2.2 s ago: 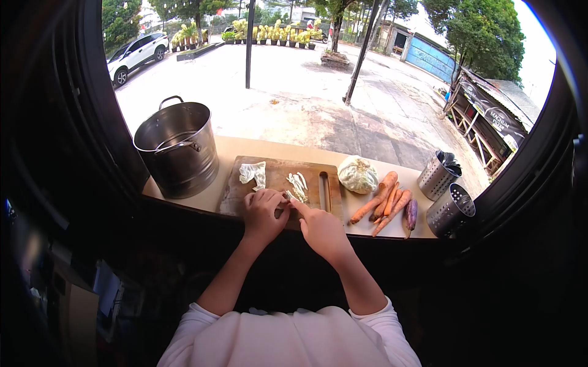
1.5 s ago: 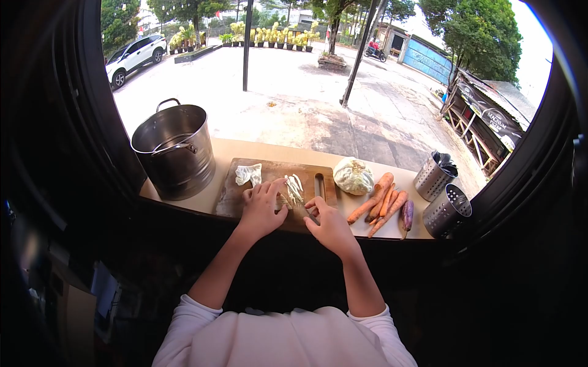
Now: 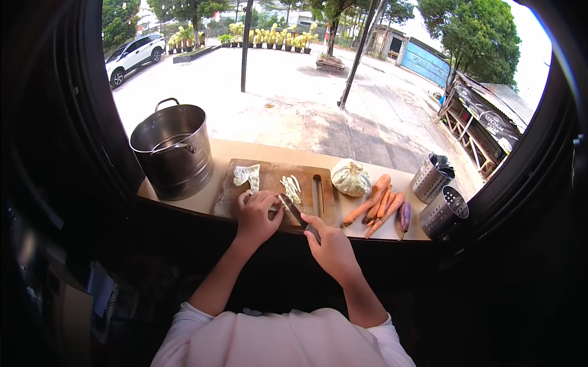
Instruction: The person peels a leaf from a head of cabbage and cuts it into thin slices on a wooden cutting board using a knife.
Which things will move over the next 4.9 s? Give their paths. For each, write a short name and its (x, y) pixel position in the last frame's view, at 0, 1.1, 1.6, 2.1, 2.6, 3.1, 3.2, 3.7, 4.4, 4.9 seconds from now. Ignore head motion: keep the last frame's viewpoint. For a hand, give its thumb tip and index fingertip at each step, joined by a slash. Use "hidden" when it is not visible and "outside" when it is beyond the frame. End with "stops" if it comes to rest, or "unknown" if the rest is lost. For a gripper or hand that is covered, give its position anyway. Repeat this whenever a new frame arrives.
kitchen knife: (298, 215) (292, 208) (289, 206) (289, 208) (286, 207) (286, 209) (286, 209) (288, 207) (292, 209) (287, 207)
right hand: (306, 233)/(306, 217) (301, 223)/(300, 209) (298, 226)/(296, 211) stops

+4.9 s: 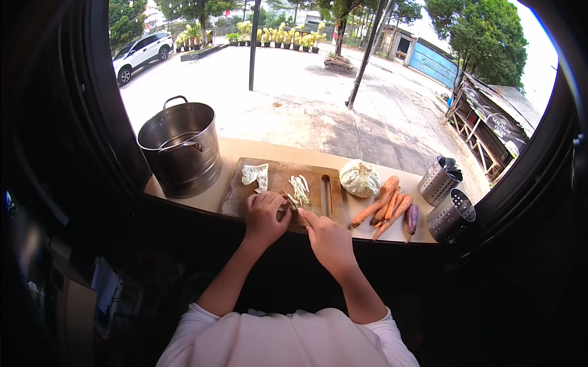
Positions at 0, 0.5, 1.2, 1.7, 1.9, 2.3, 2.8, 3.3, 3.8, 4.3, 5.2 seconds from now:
kitchen knife: (296, 207) (304, 213) (302, 215) (300, 212) (298, 207) (295, 203) (292, 201) (291, 205) (293, 204) (288, 199) (312, 200)
right hand: (309, 228)/(303, 212) (312, 230)/(309, 212) (310, 234)/(308, 217) (308, 229)/(306, 213) (308, 224)/(304, 209) (304, 222)/(301, 207) (302, 224)/(300, 208) (302, 230)/(297, 211) (305, 228)/(300, 209) (301, 223)/(295, 207) (318, 217)/(316, 199)

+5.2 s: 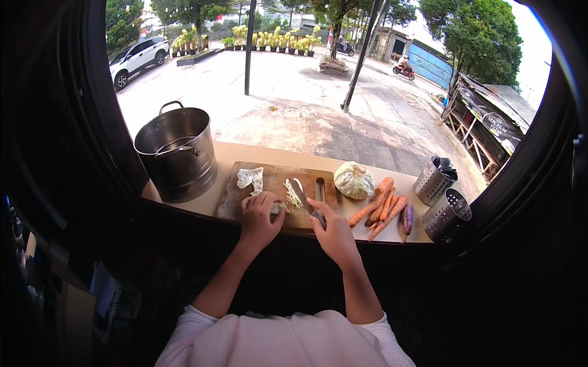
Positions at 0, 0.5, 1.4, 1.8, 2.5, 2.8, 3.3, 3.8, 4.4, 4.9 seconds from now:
kitchen knife: (306, 202) (294, 213) (287, 206) (283, 201) (289, 210) (292, 215) (285, 206) (284, 211) (302, 208) (294, 216)
right hand: (312, 219)/(311, 201) (303, 232)/(298, 213) (298, 228)/(294, 211) (292, 224)/(289, 207) (303, 234)/(298, 217) (309, 243)/(305, 224) (297, 231)/(293, 212) (297, 235)/(291, 215) (310, 227)/(306, 209) (304, 237)/(301, 216)

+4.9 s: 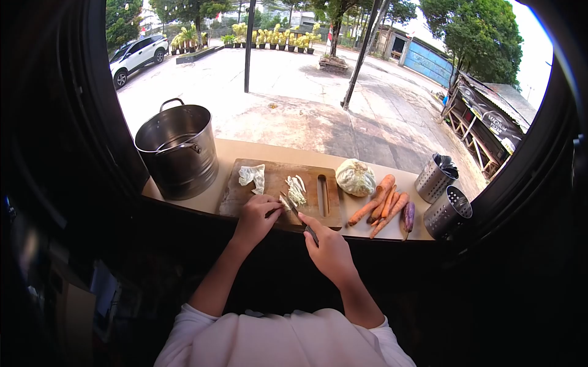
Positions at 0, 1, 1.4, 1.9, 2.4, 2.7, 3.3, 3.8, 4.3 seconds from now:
kitchen knife: (297, 213) (285, 201) (287, 201) (297, 217) (289, 206) (300, 205) (292, 213) (289, 209) (285, 203)
right hand: (306, 234)/(303, 213) (296, 221)/(291, 203) (299, 225)/(295, 208) (314, 247)/(310, 227) (303, 229)/(298, 212) (310, 227)/(305, 205) (305, 239)/(300, 216) (301, 234)/(298, 215) (295, 226)/(293, 207)

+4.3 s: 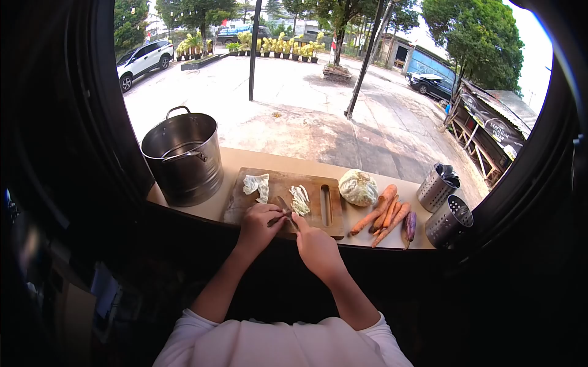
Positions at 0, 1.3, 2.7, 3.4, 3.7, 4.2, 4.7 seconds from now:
kitchen knife: (288, 212) (293, 215) (303, 219) (304, 214) (297, 217) (296, 220) (291, 213)
right hand: (298, 234)/(297, 216) (307, 237)/(299, 216) (315, 239)/(311, 221) (313, 235)/(308, 217) (308, 242)/(304, 222) (307, 245)/(304, 224) (302, 237)/(297, 218)

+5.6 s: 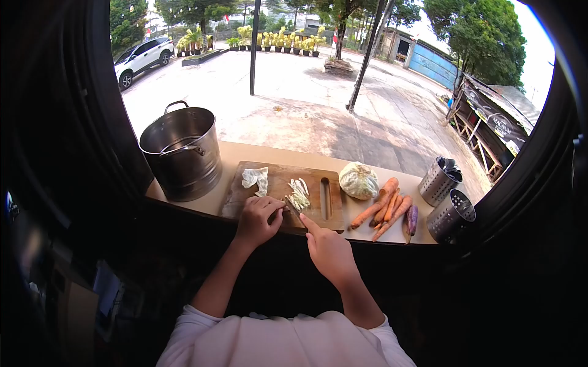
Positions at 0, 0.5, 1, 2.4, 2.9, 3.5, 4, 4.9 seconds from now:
right hand: (308, 236)/(304, 217) (315, 242)/(309, 221) (309, 244)/(305, 223) (314, 247)/(309, 227) (311, 240)/(306, 220) (310, 242)/(306, 223) (306, 242)/(302, 223) (298, 239)/(296, 218)

